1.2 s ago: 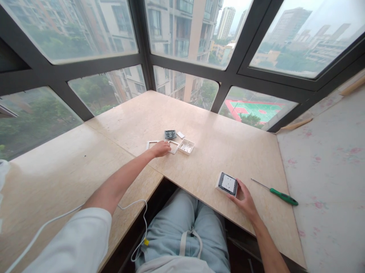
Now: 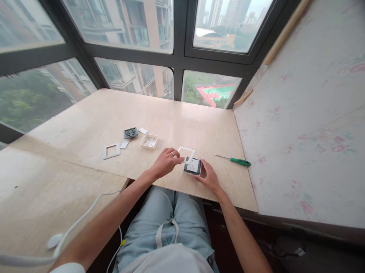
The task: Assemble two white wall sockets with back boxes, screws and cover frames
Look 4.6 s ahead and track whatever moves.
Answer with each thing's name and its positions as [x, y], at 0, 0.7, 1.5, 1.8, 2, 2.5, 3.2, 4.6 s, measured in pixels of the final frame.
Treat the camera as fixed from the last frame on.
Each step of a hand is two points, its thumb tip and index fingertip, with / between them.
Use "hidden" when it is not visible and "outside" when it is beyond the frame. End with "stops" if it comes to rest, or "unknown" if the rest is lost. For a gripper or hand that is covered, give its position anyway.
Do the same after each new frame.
wide white cover frame: [112, 151] [112, 151] [112, 151] [112, 151] [112, 151] [112, 151] [111, 151] [189, 161]
thin white cover frame: [185, 155] [193, 165] [193, 165] [185, 159] [148, 146] [130, 153] stops
left hand: [180, 161]/[184, 160] [189, 171]/[195, 171] [189, 173]/[190, 154] [182, 168]/[177, 147] [151, 154]/[137, 148] [136, 155]/[119, 154] [117, 154]/[98, 151] [194, 169]/[180, 153]

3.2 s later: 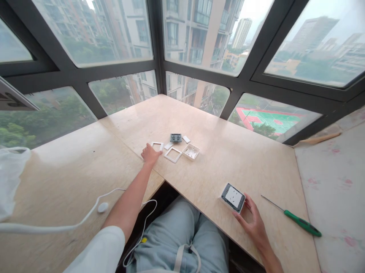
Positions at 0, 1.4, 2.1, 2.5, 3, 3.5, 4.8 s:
wide white cover frame: [157, 147] [237, 190] [238, 193] [235, 194] stops
left hand: [161, 152]/[149, 144] [241, 204]/[230, 178] [233, 202]/[232, 183] [227, 196]/[227, 184] [227, 197]/[227, 186] [227, 196]/[233, 186] [228, 203]/[233, 183]
right hand: [235, 211]/[245, 195] [233, 207]/[258, 189] [240, 208]/[254, 190] [237, 210]/[250, 192] [237, 211]/[247, 193] [237, 211]/[247, 193] [237, 211]/[242, 193]

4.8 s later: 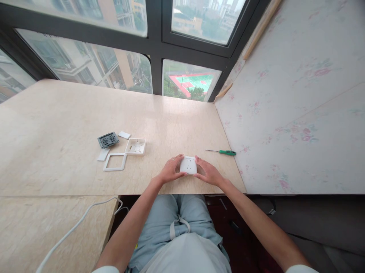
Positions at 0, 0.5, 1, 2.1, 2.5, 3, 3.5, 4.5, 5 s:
wide white cover frame: [189, 165] [189, 164] [189, 164] [189, 164] [189, 164] [210, 165] [231, 162] [234, 161] [235, 162]
socket module in white back box: [189, 165] [189, 165] [189, 164] [188, 164] [189, 165] [210, 165] [231, 162] [234, 162] [235, 163]
left hand: [187, 174]/[185, 156] [187, 175]/[184, 156] [187, 174]/[183, 155] [187, 173]/[182, 155] [186, 174]/[182, 155] [208, 174]/[202, 154] [229, 171]/[225, 153] [237, 170]/[231, 154] [237, 170]/[232, 155]
right hand: [195, 175]/[193, 160] [195, 175]/[193, 160] [195, 174]/[193, 159] [194, 175]/[193, 160] [196, 174]/[197, 161] [220, 177]/[222, 171] [229, 181]/[226, 177] stops

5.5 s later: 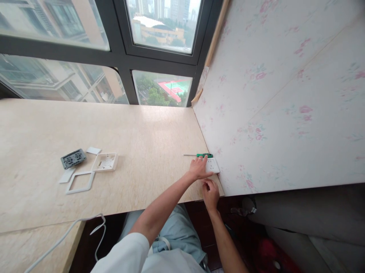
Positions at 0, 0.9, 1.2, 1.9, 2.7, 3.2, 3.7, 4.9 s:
open white back box: [105, 162] [105, 162] [104, 165] [121, 159] [160, 176] stops
left hand: [213, 174]/[207, 156] [126, 187]/[131, 184] [128, 187]/[132, 183] [128, 187]/[132, 184] [128, 187]/[133, 184] [129, 185]/[133, 183] [102, 184]/[104, 180] [77, 170]/[61, 153]
right hand: [206, 184]/[202, 181] [145, 168]/[144, 166] [109, 175]/[106, 155] [120, 169]/[124, 148] [153, 183]/[168, 167] [164, 183]/[172, 170] stops

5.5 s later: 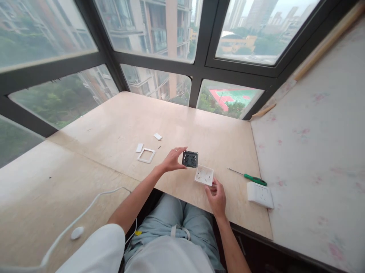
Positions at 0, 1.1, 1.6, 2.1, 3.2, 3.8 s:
dark grey switch mechanism: [190, 159] [205, 174] stops
left hand: [186, 169]/[187, 147] [202, 182]/[203, 162] [202, 184]/[202, 163] [202, 183]/[203, 164] [201, 187]/[202, 166] [201, 186]/[202, 166]
right hand: [207, 186]/[213, 179] [208, 188]/[213, 178] [208, 187]/[214, 178] [207, 182]/[211, 171] [208, 186]/[211, 175] [208, 186]/[210, 177]

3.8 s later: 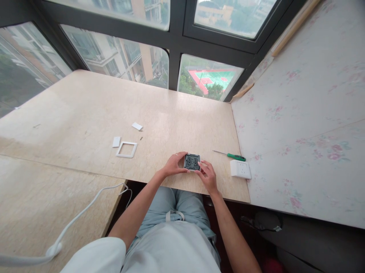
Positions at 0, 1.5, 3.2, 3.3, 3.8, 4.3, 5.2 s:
small white rocker plate: [137, 126] [137, 126] [144, 123] [154, 126] [189, 140] [202, 159] [197, 163]
right hand: [196, 171]/[197, 162] [199, 169]/[203, 161] [143, 124]/[147, 126] [150, 124]/[153, 126] [191, 140]/[189, 135] [200, 163]/[202, 154] [193, 170]/[195, 156]

